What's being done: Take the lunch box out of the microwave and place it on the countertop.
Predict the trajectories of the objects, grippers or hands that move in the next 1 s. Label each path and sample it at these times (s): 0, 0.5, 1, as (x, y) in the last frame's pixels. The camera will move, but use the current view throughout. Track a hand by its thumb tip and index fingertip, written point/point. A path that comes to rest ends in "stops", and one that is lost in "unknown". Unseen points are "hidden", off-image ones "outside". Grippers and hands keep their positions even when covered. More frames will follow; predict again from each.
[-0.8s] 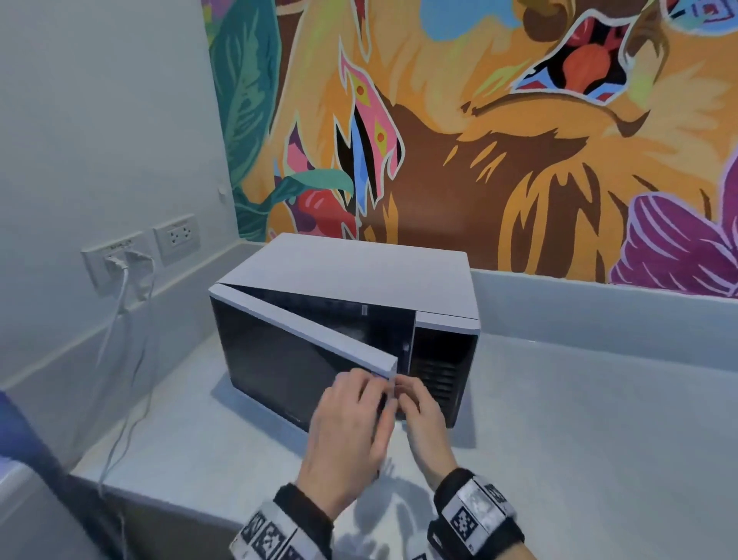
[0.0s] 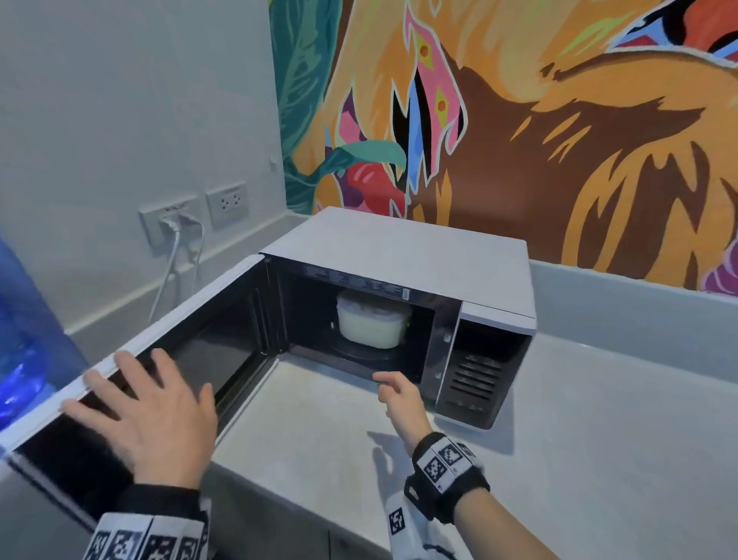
microwave door: (167, 375) (188, 350) (188, 350)
left hand: (204, 403)/(158, 371) (348, 320)/(340, 316) (342, 316)/(342, 326)
right hand: (383, 390)/(370, 379) (396, 339)/(395, 344) (393, 330)/(387, 332)

